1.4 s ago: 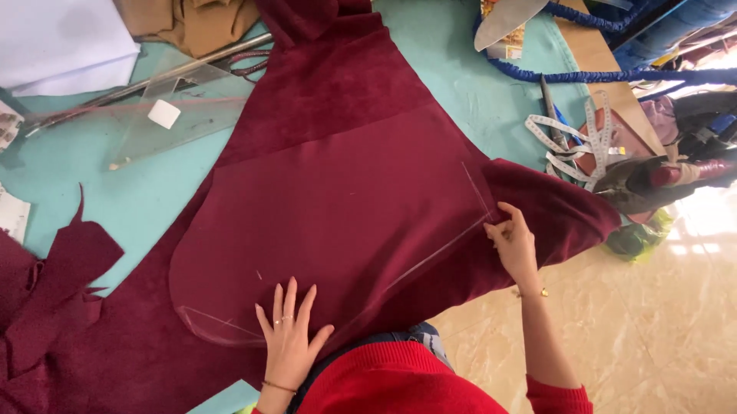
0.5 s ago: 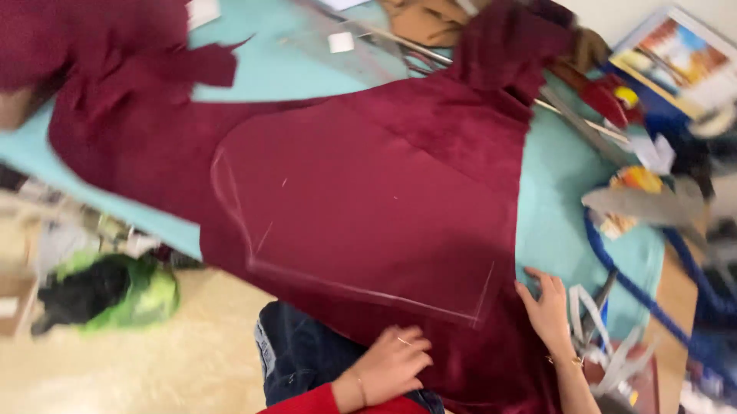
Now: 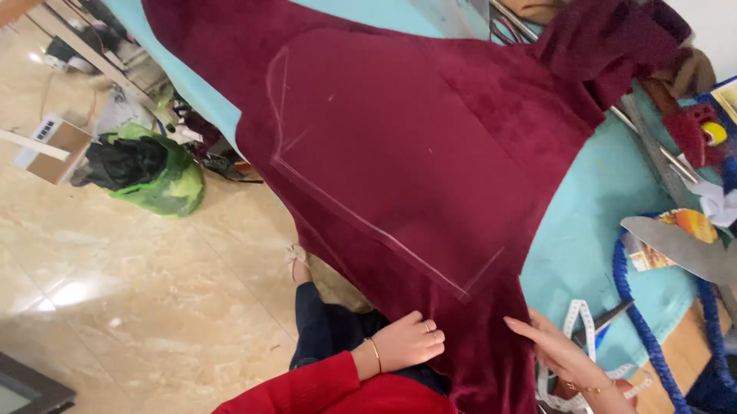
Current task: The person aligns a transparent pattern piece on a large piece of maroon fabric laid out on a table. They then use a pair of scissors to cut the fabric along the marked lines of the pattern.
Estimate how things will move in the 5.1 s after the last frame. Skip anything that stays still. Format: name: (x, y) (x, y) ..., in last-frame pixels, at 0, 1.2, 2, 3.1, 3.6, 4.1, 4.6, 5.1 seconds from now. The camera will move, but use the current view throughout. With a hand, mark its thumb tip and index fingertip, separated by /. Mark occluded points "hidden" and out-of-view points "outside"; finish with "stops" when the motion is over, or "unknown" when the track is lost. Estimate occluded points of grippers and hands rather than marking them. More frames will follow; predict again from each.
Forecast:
maroon sleeve pattern piece with chalk lines: (391, 161) (391, 161) (391, 161) (394, 176) (394, 176) (395, 175) (392, 169) (390, 164)
left hand: (436, 339)/(430, 348) (466, 359)/(455, 363) (468, 331)/(454, 332) (298, 105)/(271, 98) (292, 73)/(280, 67) (313, 54)/(298, 47) (325, 43)/(319, 25) (396, 48)/(394, 46)
right hand: (507, 318)/(500, 303) (599, 389)/(521, 364) (564, 337)/(551, 326) (514, 190)/(526, 185) (527, 194)/(531, 193) (518, 177)/(522, 177) (520, 172)/(520, 178) (529, 183)/(530, 190)

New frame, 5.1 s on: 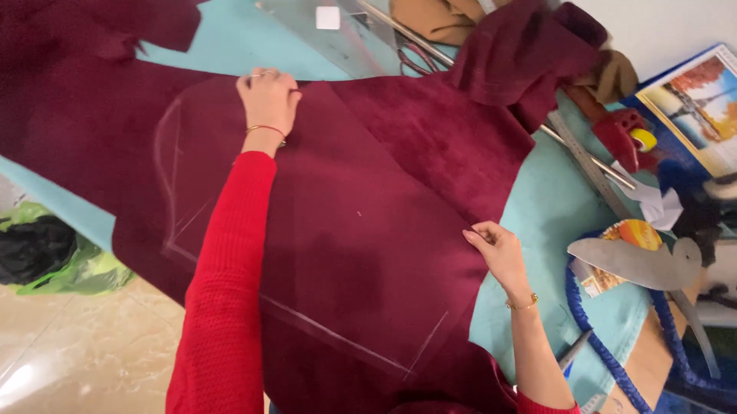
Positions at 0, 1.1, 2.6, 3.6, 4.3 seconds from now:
maroon sleeve pattern piece with chalk lines: (320, 219) (321, 238) (329, 244) (327, 243) (325, 237)
left hand: (296, 95)/(294, 93) (274, 185)/(244, 159) (352, 358)/(371, 335) (183, 175)/(170, 187) (179, 161)/(143, 155)
right hand: (465, 232)/(468, 238) (478, 261)/(488, 245) (424, 367)/(417, 356) (422, 364)/(415, 359) (424, 356)/(418, 345)

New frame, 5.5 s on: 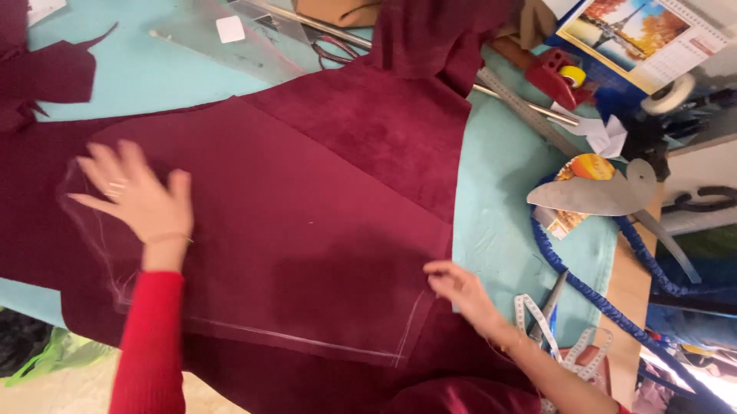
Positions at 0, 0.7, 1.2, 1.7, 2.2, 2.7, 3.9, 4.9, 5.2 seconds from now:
maroon sleeve pattern piece with chalk lines: (259, 230) (266, 250) (267, 264) stops
left hand: (185, 179)/(129, 147) (426, 293)/(414, 252) (351, 265)/(323, 232) (180, 210)/(119, 203) (126, 220)/(72, 211) (248, 296)/(219, 283) (204, 222)/(167, 202) (373, 310)/(357, 267) (449, 394)/(443, 354)
right hand: (431, 283)/(423, 274) (445, 220)/(443, 208) (384, 241)/(380, 211) (384, 240)/(381, 210) (384, 237)/(389, 202) (388, 235)/(390, 205) (347, 244)/(342, 211) (418, 259)/(419, 225) (481, 260)/(486, 228)

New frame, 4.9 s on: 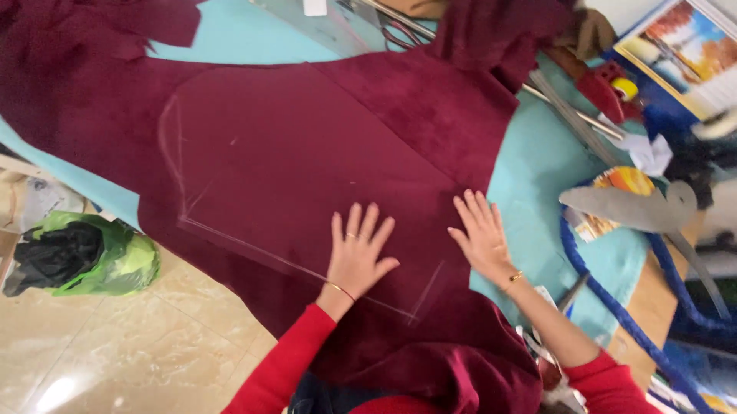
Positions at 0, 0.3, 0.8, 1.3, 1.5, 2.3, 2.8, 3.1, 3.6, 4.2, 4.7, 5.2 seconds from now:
large black tailor's scissors: (569, 299) (569, 299) (569, 299) (569, 299) (569, 299) (569, 299) (569, 299) (569, 299) (569, 299) (563, 316) (583, 300) (709, 276)
white measuring tape: (539, 347) (539, 347) (539, 347) (539, 347) (539, 347) (539, 347) (539, 347) (539, 347) (539, 347) (539, 347) (578, 358) (563, 341)
left hand: (400, 264)/(392, 221) (458, 353)/(458, 319) (474, 383)/(475, 363) (371, 330)/(365, 301) (311, 325)/(298, 294) (258, 208)/(230, 182) (217, 188)/(182, 172) (330, 243)/(309, 212) (476, 303)/(482, 264) (490, 389)/(493, 370) outside/(485, 391) (492, 403)/(490, 360)
right hand: (448, 230)/(455, 198) (508, 240)/(518, 212) (417, 286)/(410, 253) (445, 285)/(431, 257) (445, 285)/(433, 257) (370, 341)/(347, 309) (434, 360)/(411, 344) (544, 321)/(536, 298) (608, 351)/(600, 342) (561, 291)/(579, 292) (592, 265)/(591, 261) outside

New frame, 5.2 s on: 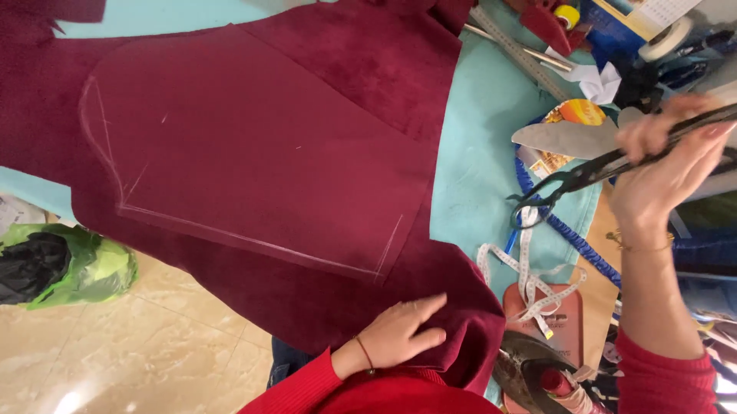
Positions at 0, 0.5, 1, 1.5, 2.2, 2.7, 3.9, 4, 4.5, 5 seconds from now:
large black tailor's scissors: (610, 163) (451, 257) (461, 213) (528, 199) (508, 165) (508, 165) (484, 154) (484, 157) (455, 128) (449, 139)
left hand: (445, 334)/(446, 297) (537, 242)/(520, 230) (476, 194)/(495, 194) (444, 194)/(432, 153) (444, 191)/(422, 151) (444, 190)/(423, 151) (400, 144)/(379, 109) (401, 144)/(380, 109) (335, 102)/(311, 70) (303, 76)/(280, 48)
right hand: (700, 130)/(660, 117) (435, 264)/(415, 228) (491, 241)/(482, 202) (542, 209)/(516, 210) (530, 182)/(508, 176) (522, 183)/(498, 183) (494, 170)/(475, 182) (492, 170)/(478, 178) (468, 148)/(454, 161) (465, 149)/(453, 170)

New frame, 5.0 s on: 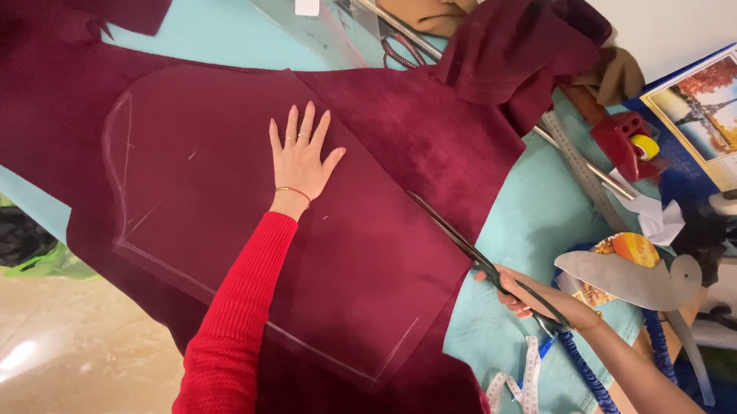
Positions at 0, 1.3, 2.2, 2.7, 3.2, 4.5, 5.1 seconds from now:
large black tailor's scissors: (486, 267) (448, 227) (411, 188) (406, 184) (399, 178) (370, 148) (361, 138)
left hand: (345, 147)/(328, 112) (330, 127)/(317, 92) (308, 106)/(294, 93) (307, 102)/(292, 82) (308, 103)/(295, 82) (307, 102)/(290, 80) (307, 103)/(287, 78)
right hand: (498, 271)/(478, 282) (446, 230)/(450, 253) (408, 187)/(410, 211) (400, 176)/(399, 194) (394, 172)/(397, 184) (361, 142)/(371, 154) (352, 135)/(367, 154)

